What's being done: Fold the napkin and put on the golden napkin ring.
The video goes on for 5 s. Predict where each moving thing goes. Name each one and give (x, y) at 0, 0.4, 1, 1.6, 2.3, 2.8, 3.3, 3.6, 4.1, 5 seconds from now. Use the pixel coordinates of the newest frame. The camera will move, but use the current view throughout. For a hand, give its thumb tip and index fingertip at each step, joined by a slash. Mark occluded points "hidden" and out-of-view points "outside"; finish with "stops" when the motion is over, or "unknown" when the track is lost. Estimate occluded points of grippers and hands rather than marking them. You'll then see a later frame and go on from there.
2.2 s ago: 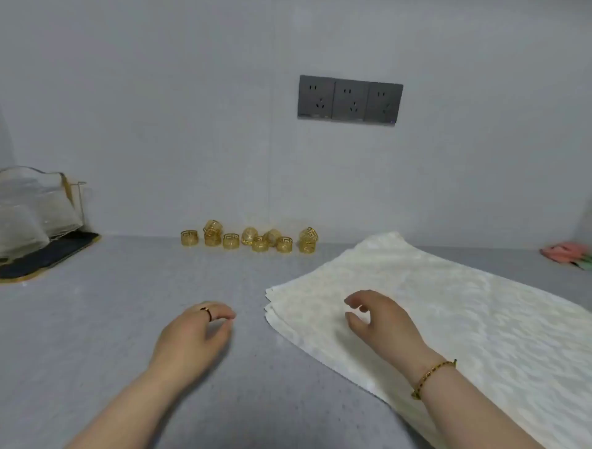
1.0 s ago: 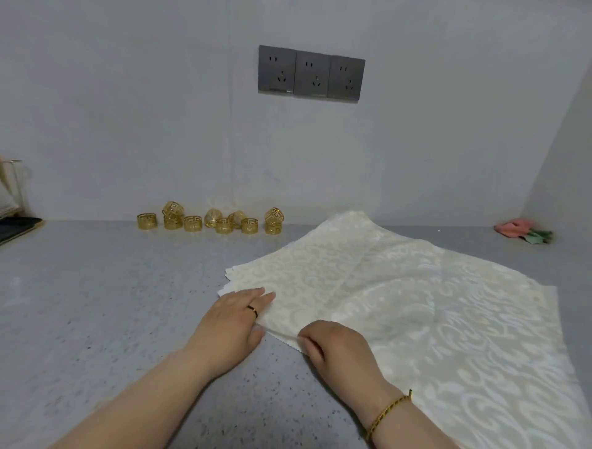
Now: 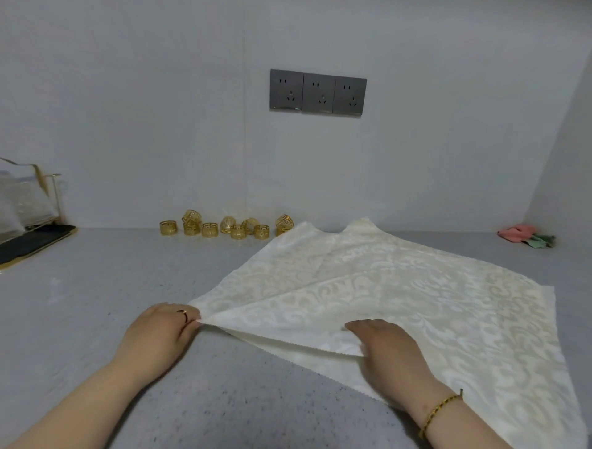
cream patterned napkin: (388, 301) (378, 294) (262, 361) (289, 328) (287, 321) (282, 321) (282, 321) (282, 321) (274, 319) (265, 314)
left hand: (200, 326)/(190, 342) (164, 271)/(168, 273) (87, 373)/(75, 399) (163, 296)/(158, 303) (227, 363)/(241, 311) (232, 357)/(241, 311) (197, 338)/(181, 309) (190, 335)/(172, 312) (242, 317)/(229, 294) (221, 297)/(199, 256)
right hand: (363, 335)/(334, 306) (376, 387)/(349, 345) (375, 351)/(378, 356) (402, 316)/(406, 326) (395, 306)/(395, 320) (356, 298)/(363, 283) (331, 349)/(327, 309) (344, 331)/(355, 312) (320, 271)/(321, 265) (314, 249)/(310, 251)

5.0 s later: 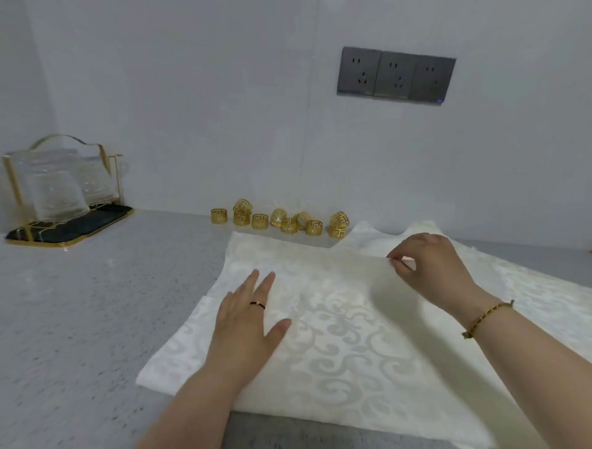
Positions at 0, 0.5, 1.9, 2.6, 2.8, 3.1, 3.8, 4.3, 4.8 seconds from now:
cream patterned napkin: (342, 333) (373, 372) (362, 377) (358, 379) (358, 379) (358, 379) (358, 379) (363, 369) (340, 387)
left hand: (288, 305)/(266, 255) (206, 374)/(235, 338) (322, 345)/(304, 308) (292, 334)/(277, 302) (237, 321)/(227, 295) (238, 321)/(233, 301) (232, 335)/(222, 309) (219, 312)/(204, 301) (138, 379)/(133, 393)
right hand: (393, 258)/(388, 260) (437, 407)/(422, 411) (458, 426)/(446, 433) (342, 337)/(360, 309) (407, 338)/(426, 316) (321, 376)/(316, 342) (312, 421)/(309, 435) (305, 429)/(310, 435) (278, 431)/(282, 432)

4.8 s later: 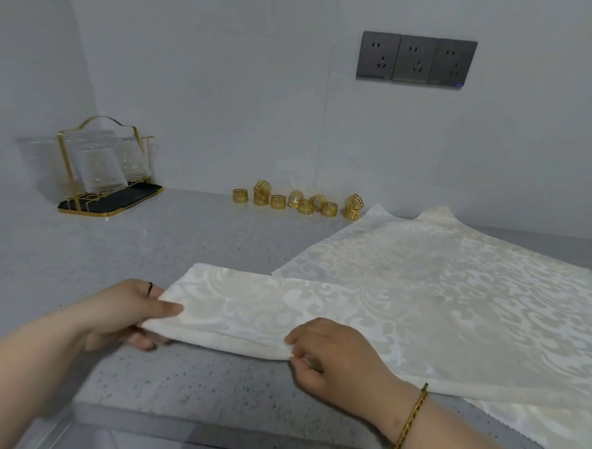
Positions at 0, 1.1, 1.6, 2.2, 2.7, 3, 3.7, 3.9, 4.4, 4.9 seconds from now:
cream patterned napkin: (347, 322) (389, 329) (426, 335) (441, 344) (392, 327) (386, 326) (363, 315) (336, 328) (327, 323) (332, 324)
left hand: (179, 317)/(175, 327) (383, 319)/(371, 298) (390, 401)/(368, 320) (386, 362)/(362, 387) (301, 323)/(303, 325) (419, 407)/(419, 366) (314, 335)/(318, 340) (273, 358)/(289, 327) (280, 340)/(274, 355) (275, 359)/(284, 348)
right hand: (293, 363)/(297, 365) (425, 289)/(459, 300) (470, 306)/(463, 303) (493, 336)/(501, 331) (461, 352)/(488, 368) (458, 299)/(468, 301) (408, 334)/(403, 314) (361, 355)/(359, 328) (371, 425)/(332, 340) (368, 403)/(344, 359)

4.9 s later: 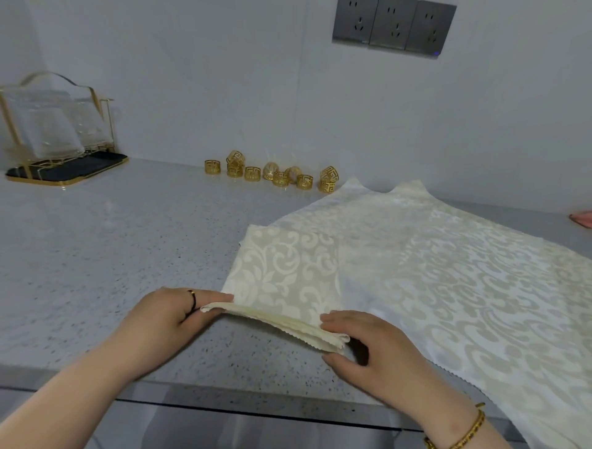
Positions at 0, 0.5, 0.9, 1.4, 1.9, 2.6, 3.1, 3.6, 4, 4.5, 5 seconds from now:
cream patterned napkin: (285, 282) (285, 283) (283, 285) (283, 286) (289, 281) (295, 269) (296, 267) (289, 271) (288, 269) (288, 266) (282, 278)
left hand: (228, 318)/(238, 308) (227, 288)/(226, 302) (229, 301)/(226, 304) (246, 296)/(236, 318) (243, 314)/(254, 300) (265, 265)/(259, 249) (255, 291)/(261, 279) (255, 263)/(253, 264) (254, 262)/(256, 262) (260, 274)/(260, 262) (247, 255)/(248, 255)
right hand: (322, 358)/(305, 321) (331, 303)/(347, 320) (330, 304)/(337, 294) (337, 336)/(326, 323) (323, 315)/(319, 302) (334, 273)/(338, 279) (328, 277)/(331, 277) (321, 277)/(326, 273) (330, 273)/(326, 261) (329, 276)/(321, 260) (329, 265)/(330, 263)

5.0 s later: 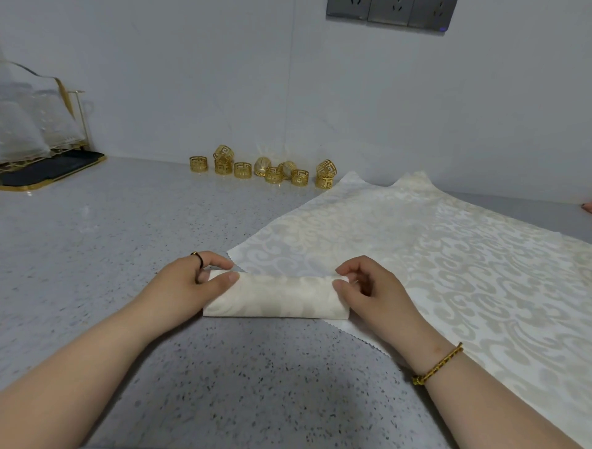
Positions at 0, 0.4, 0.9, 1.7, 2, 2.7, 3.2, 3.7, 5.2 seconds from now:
cream patterned napkin: (277, 296) (287, 297) (285, 299) (277, 290) (271, 291) (196, 250) (193, 248) (189, 245) (265, 255)
golden napkin ring: (327, 169) (327, 169) (327, 169) (327, 169) (327, 169) (327, 169) (323, 167) (319, 159) (320, 232)
left hand: (235, 270)/(235, 269) (273, 293)/(264, 292) (273, 297)/(271, 309) (339, 300)/(335, 275) (334, 289)/(329, 273) (252, 233)/(248, 229) unknown
right hand: (331, 279)/(332, 277) (328, 283)/(322, 287) (320, 304)/(323, 302) (328, 295)/(335, 286) (333, 282)/(334, 276) (331, 234)/(324, 235) (324, 172)/(330, 169) (323, 161)/(320, 168) (314, 238)/(324, 213)

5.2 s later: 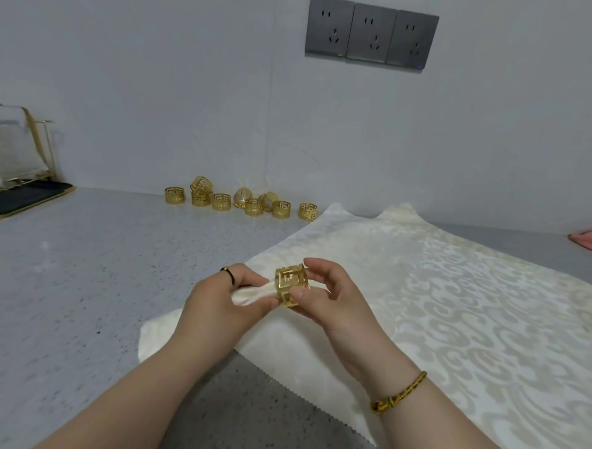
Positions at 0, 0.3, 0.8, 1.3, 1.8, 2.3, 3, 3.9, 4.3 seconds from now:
cream patterned napkin: (227, 312) (221, 313) (223, 314) (211, 326) (221, 330) (263, 314) (257, 321) (248, 329) (79, 314)
golden napkin ring: (291, 285) (280, 295) (279, 301) (266, 313) (272, 319) (259, 315) (256, 321) (252, 328) (67, 319)
left hand: (278, 295)/(272, 289) (273, 302)/(273, 290) (266, 301)/(262, 277) (297, 317)/(283, 282) (297, 322)/(288, 286) (280, 324)/(277, 285) (261, 347)/(267, 270) (259, 338)/(265, 285) (76, 321)/(81, 276)
right hand: (285, 290)/(297, 261) (273, 299)/(284, 269) (270, 306)/(282, 279) (279, 295)/(275, 296) (286, 314)/(290, 319) (312, 299)/(321, 302) (264, 323)/(265, 284) (253, 364)/(247, 321) (176, 287)/(171, 261)

